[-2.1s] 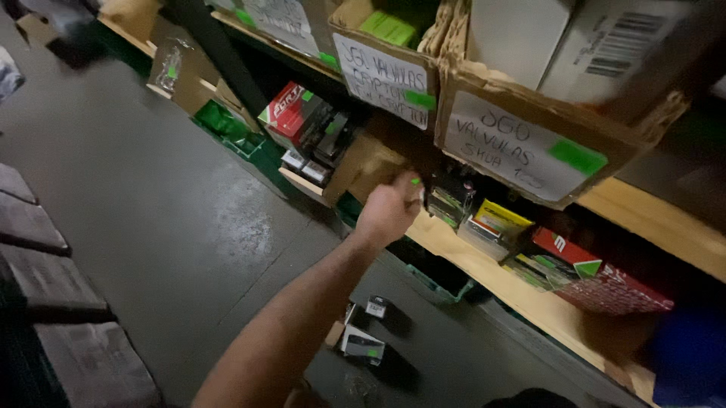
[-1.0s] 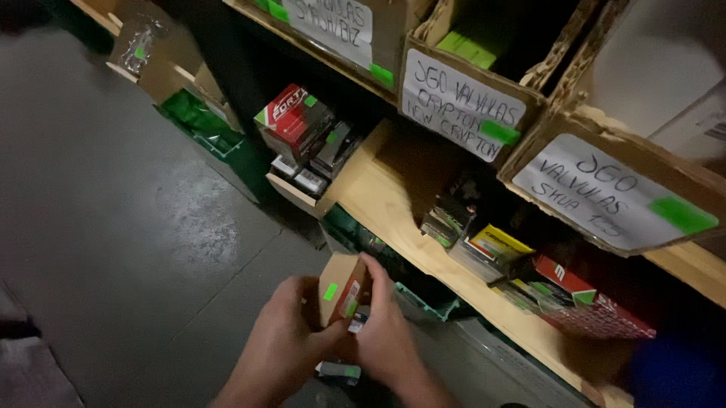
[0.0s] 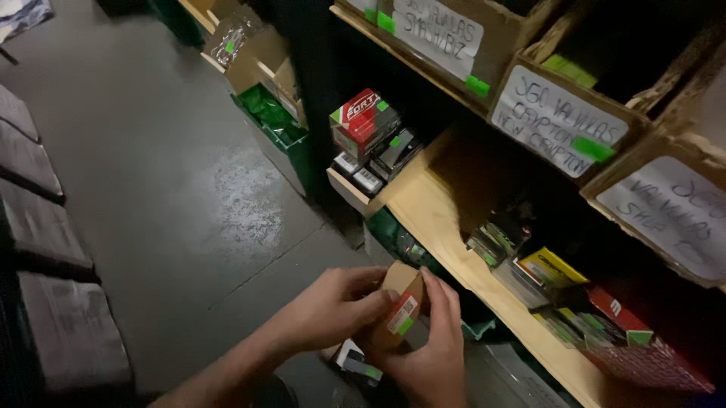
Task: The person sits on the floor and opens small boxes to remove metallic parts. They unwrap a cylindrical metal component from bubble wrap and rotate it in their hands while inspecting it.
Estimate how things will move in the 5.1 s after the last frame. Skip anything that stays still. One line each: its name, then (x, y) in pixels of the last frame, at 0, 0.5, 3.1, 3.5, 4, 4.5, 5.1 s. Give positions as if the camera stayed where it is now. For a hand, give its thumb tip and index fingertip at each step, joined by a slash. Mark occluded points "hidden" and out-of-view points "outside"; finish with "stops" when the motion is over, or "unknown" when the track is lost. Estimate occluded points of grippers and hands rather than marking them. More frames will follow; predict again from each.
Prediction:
small brown cardboard box: (397, 304) (391, 304) hidden hidden (424, 302) (393, 301) (407, 307)
left hand: (393, 296)/(380, 315) (392, 301)/(363, 310) unknown
right hand: (368, 343)/(425, 272) (365, 340)/(419, 273) (430, 308)/(385, 293) (432, 325)/(401, 290) (432, 346)/(410, 293) (403, 342)/(423, 279) (381, 353)/(426, 327)

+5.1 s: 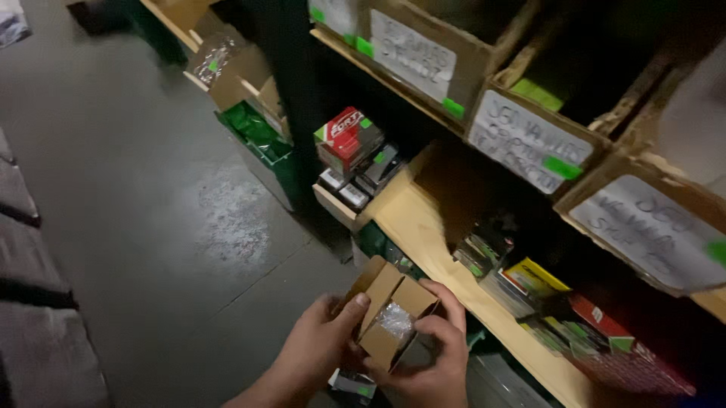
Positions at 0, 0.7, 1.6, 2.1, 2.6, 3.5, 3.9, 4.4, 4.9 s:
small brown cardboard box: (389, 314) (384, 313) (385, 296) (379, 297) (374, 298) (388, 313) (376, 307) (377, 302) (435, 235)
clear bubble wrap bag: (395, 321) (392, 307) (399, 304) (394, 303) (401, 304) (451, 307) (463, 310) (460, 314) (448, 310)
cylindrical metal camshaft: hidden hidden hidden hidden hidden (441, 313) (457, 321) (457, 326) (446, 322)
left hand: (363, 296)/(359, 311) (372, 323)/(374, 315) (376, 340)/(365, 258) (385, 331)/(351, 267) (375, 307)/(372, 297) (391, 326)/(375, 303) (376, 312)/(358, 302) (369, 308)/(372, 308) (424, 244)/(420, 258)
right hand: (364, 362)/(408, 333) (364, 354)/(415, 286) (389, 364)/(415, 283) (375, 334)/(389, 291) (403, 308)/(402, 303) (467, 289)/(456, 292) (476, 299)/(464, 285) (471, 292)/(459, 295) (461, 292)/(452, 292)

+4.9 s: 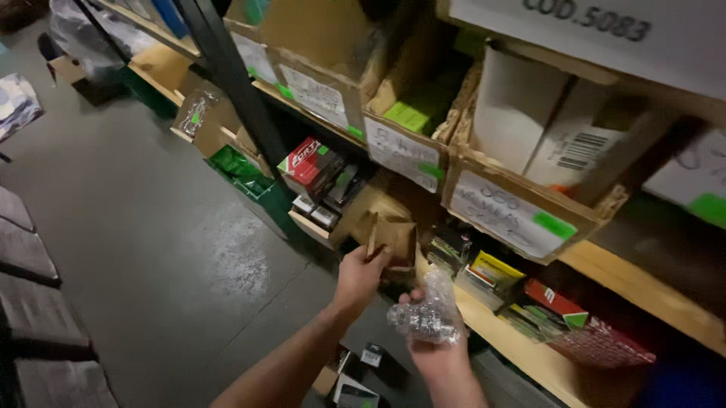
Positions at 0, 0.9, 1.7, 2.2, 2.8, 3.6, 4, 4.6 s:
clear bubble wrap bag: (428, 313) (361, 311) (341, 319) (342, 313) (349, 318) (359, 311) (353, 303) hidden
cylindrical metal camshaft: (427, 324) hidden hidden hidden (371, 327) (396, 327) (397, 309) (401, 316)
left hand: (389, 253)/(390, 267) (339, 314)/(346, 315) (313, 298)/(326, 297) (314, 306)/(318, 321) (323, 313)/(336, 314) (324, 309)/(319, 327) (316, 307)/(315, 318) (354, 365)/(360, 343)
right hand: (437, 294)/(428, 295) (424, 312)/(413, 302) (374, 314)/(364, 305) (378, 330)/(368, 319) (358, 321)/(349, 316) (384, 352)/(390, 347) (421, 296)/(397, 309) (418, 299)/(393, 298)

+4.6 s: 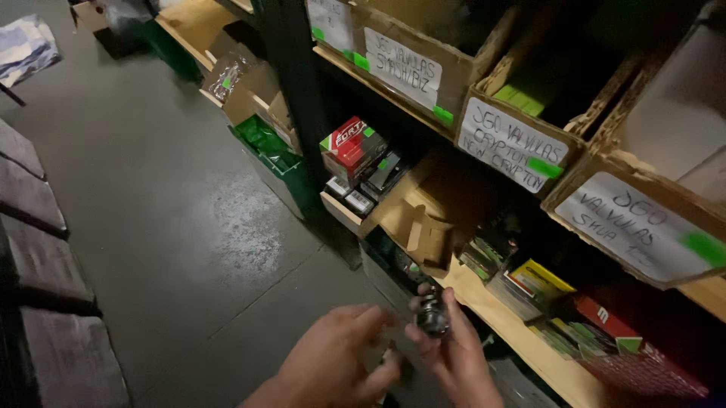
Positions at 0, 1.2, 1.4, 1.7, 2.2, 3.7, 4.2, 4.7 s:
cylindrical metal camshaft: (431, 313) (399, 318) (401, 320) (409, 315) (412, 322) (412, 325) (417, 319) (416, 317)
left hand: (395, 360)/(400, 338) (400, 350)/(376, 343) (401, 354)/(382, 331) (396, 335)/(380, 362) (409, 353)/(412, 315) (411, 362)/(404, 341) (403, 354)/(395, 344) (396, 353)/(392, 341)
right hand: (452, 298)/(423, 294) (425, 303)/(406, 299) (426, 302)/(406, 298) (434, 300)/(408, 297) (425, 304)/(395, 309) (423, 312)/(401, 312) (437, 302)/(412, 298) (447, 301)/(426, 295)

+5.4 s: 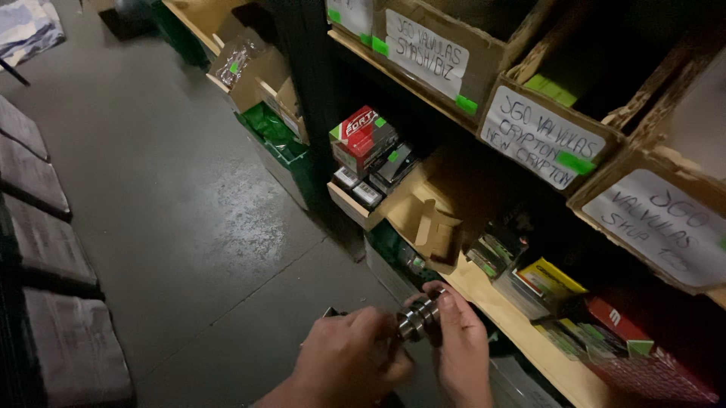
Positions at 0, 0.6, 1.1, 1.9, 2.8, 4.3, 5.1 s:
cylindrical metal camshaft: (419, 317) (453, 303) (457, 308) (413, 315) (401, 310) (408, 335) (414, 329)
left hand: (395, 356)/(391, 341) (398, 359)/(390, 354) (393, 357)/(383, 363) (412, 349)/(406, 309) (383, 321)/(395, 319) (404, 364)/(406, 335) (402, 365)/(405, 332)
right hand: (448, 301)/(427, 295) (478, 292)/(453, 284) (473, 293)/(440, 287) (444, 300)/(421, 293) (437, 324)/(423, 306) (429, 322)/(419, 339) (422, 349)/(416, 318)

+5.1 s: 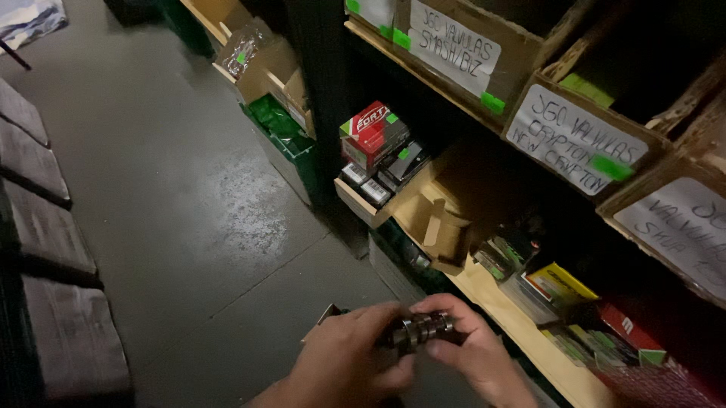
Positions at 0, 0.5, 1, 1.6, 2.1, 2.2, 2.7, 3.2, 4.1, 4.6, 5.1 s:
cylindrical metal camshaft: (420, 330) (417, 329) (410, 337) (412, 324) (411, 326) (414, 326) (458, 316) (418, 317) (419, 306) stops
left hand: (408, 367)/(412, 334) (408, 362)/(410, 330) (407, 366)/(408, 338) (407, 351)/(407, 336) (413, 358)/(413, 340) (412, 357)/(417, 326) (416, 368)/(414, 342) (406, 349)/(406, 318) (390, 302)/(391, 335) (391, 324)/(395, 314) (386, 306)/(387, 343)
right hand: (427, 350)/(421, 318) (427, 338)/(415, 321) (428, 320)/(417, 338) (422, 348)/(413, 318) (430, 323)/(414, 331) (433, 318)/(412, 320) (479, 301)/(445, 319) (451, 304)/(431, 308) (456, 302)/(421, 288) stops

